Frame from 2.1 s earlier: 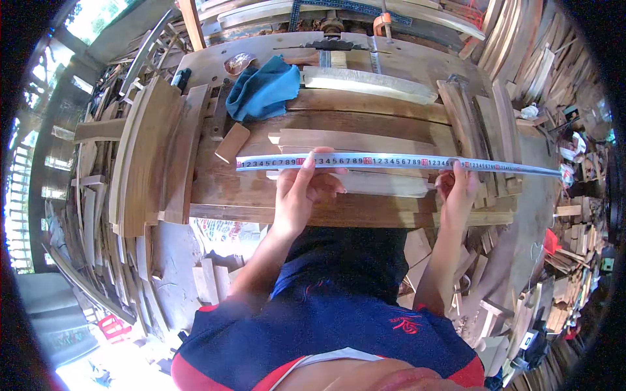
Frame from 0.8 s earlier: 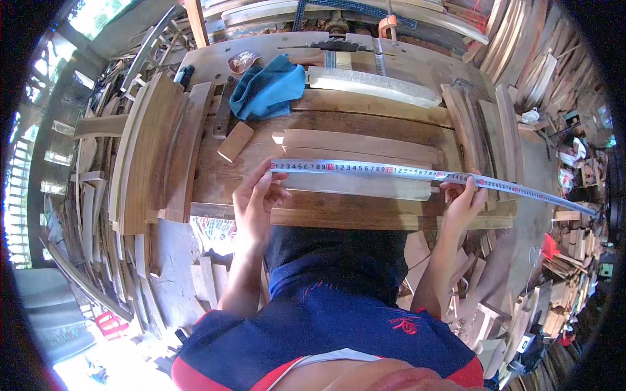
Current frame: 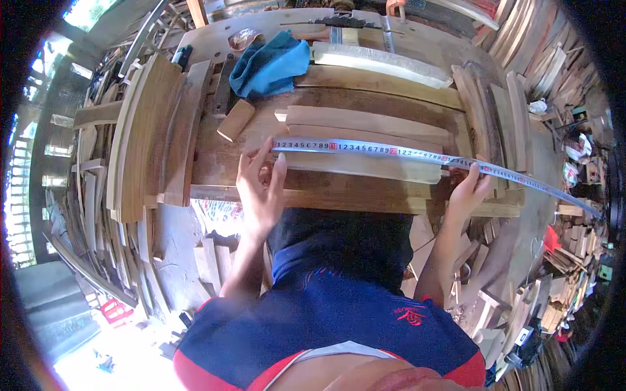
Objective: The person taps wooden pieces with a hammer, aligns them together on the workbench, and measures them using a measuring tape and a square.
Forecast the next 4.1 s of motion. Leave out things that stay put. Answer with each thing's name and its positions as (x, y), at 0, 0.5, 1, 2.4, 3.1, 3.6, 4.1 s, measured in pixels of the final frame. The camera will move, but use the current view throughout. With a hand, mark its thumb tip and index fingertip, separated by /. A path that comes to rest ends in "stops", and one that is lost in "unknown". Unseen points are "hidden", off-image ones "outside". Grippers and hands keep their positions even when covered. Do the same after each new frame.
long metal measuring ruler: (425, 156) (422, 159) (425, 166) (430, 165) (436, 169) (437, 173) (440, 178)
left hand: (280, 158)/(270, 140) (282, 162)/(270, 141) (282, 165)/(271, 143) (287, 168)/(272, 144) (287, 171)/(272, 147) (292, 173)/(271, 146) (293, 175)/(269, 148)
right hand: (474, 164)/(474, 157) (473, 166)/(476, 160) (471, 172)/(475, 165) (458, 168)/(478, 162) stops

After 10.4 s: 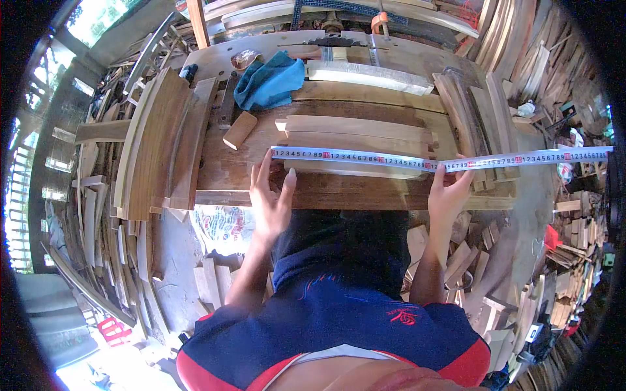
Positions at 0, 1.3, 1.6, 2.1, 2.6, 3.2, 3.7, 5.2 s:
long metal measuring ruler: (421, 163) (428, 149) (423, 127) (383, 100) (286, 85) (210, 124) (210, 132) (216, 126)
try square with dark wooden handle: (228, 100) (228, 100) (228, 100) (228, 100) (228, 100) (228, 100) (228, 100) (205, 87)
teal cloth: (269, 81) (269, 81) (269, 81) (269, 81) (269, 81) (269, 81) (269, 81) (293, 73)
small wooden block: (240, 130) (240, 130) (240, 130) (240, 130) (240, 130) (240, 130) (233, 141) (236, 130)
left hand: (293, 173)/(271, 149) (277, 173)/(267, 152) (234, 174)/(229, 152) (307, 214)/(294, 196) (255, 196)/(252, 196) (204, 204)/(198, 207) (218, 194)/(195, 188) (255, 154)/(230, 133)
right hand: (441, 165)/(459, 157) (456, 147)/(473, 141) (458, 120)/(467, 109) (377, 98)/(389, 72) (336, 109)/(344, 88) (311, 124)/(307, 99) (236, 147)/(223, 127) (206, 80)/(206, 68)

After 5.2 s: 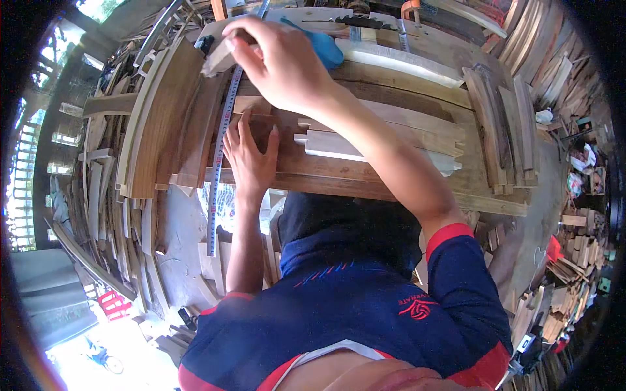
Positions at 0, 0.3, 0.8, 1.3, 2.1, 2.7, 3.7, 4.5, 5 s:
try square with dark wooden handle: (225, 54) (253, 21) (289, 98) (314, 147) (303, 148) (300, 147) (301, 148) stops
teal cloth: (321, 49) (289, 71) (304, 71) stops
left hand: (274, 131)/(247, 108) (273, 127)/(245, 105) (252, 151)/(247, 103) (297, 144)/(312, 161) (291, 141)/(297, 131) (286, 138)/(292, 138) (285, 137)/(293, 136) (286, 135)/(294, 145) (282, 138)/(289, 142)
right hand: (228, 46)/(228, 33) (299, 9)/outside (363, 218)/(410, 198) (361, 198)/(370, 186) (393, 163)/(405, 135) (395, 164)/(405, 141) (397, 165)/(408, 144) (505, 195)/(521, 85) (542, 296)/(600, 139)

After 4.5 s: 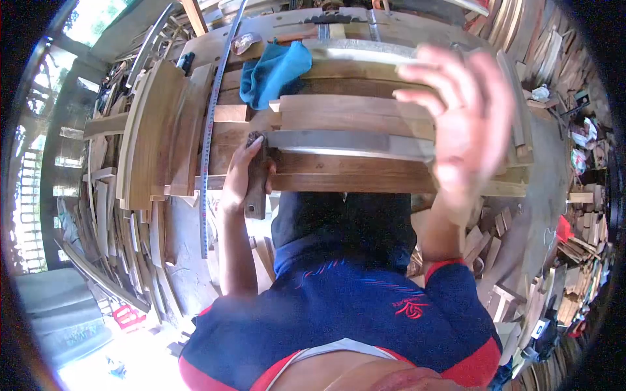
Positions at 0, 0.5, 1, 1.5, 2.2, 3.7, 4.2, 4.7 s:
left hand: (257, 139)/(268, 147) (255, 141)/(264, 144) (250, 143)/(260, 149) (250, 143)/(262, 149) (255, 140)/(267, 150) (255, 138)/(262, 143) (248, 138)/(254, 144) (259, 140)/(265, 146)
right hand: (443, 165)/(462, 40) (515, 289)/(565, 66) (538, 280)/(591, 139) (522, 287)/(573, 176) (483, 275)/(528, 189) (381, 120)/(392, 107) (385, 122)/(394, 108) (379, 132)/(387, 124)

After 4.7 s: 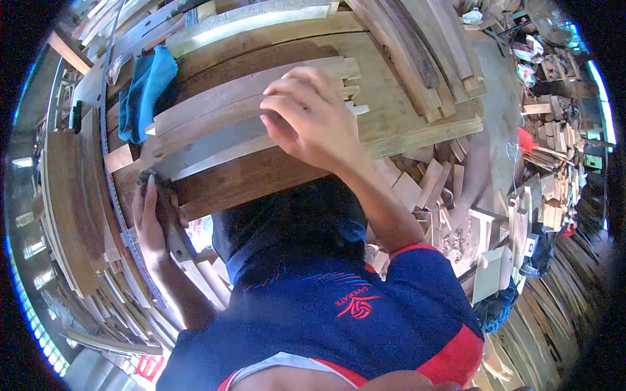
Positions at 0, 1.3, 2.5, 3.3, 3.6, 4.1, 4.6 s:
try square with dark wooden handle: (170, 175) (176, 185) (178, 193) (218, 168) (216, 164) (220, 166) (224, 166)
left hand: (147, 182)/(158, 183) (155, 188)/(166, 187) (152, 221)/(164, 195) (232, 197)/(196, 170) (219, 194)/(183, 164) unknown
right hand: (267, 119)/(272, 107) (259, 161)/(262, 133) (246, 259)/(233, 217) (305, 143)/(300, 140) (300, 138)/(302, 122) (297, 134)/(300, 114) (300, 134)/(301, 113)

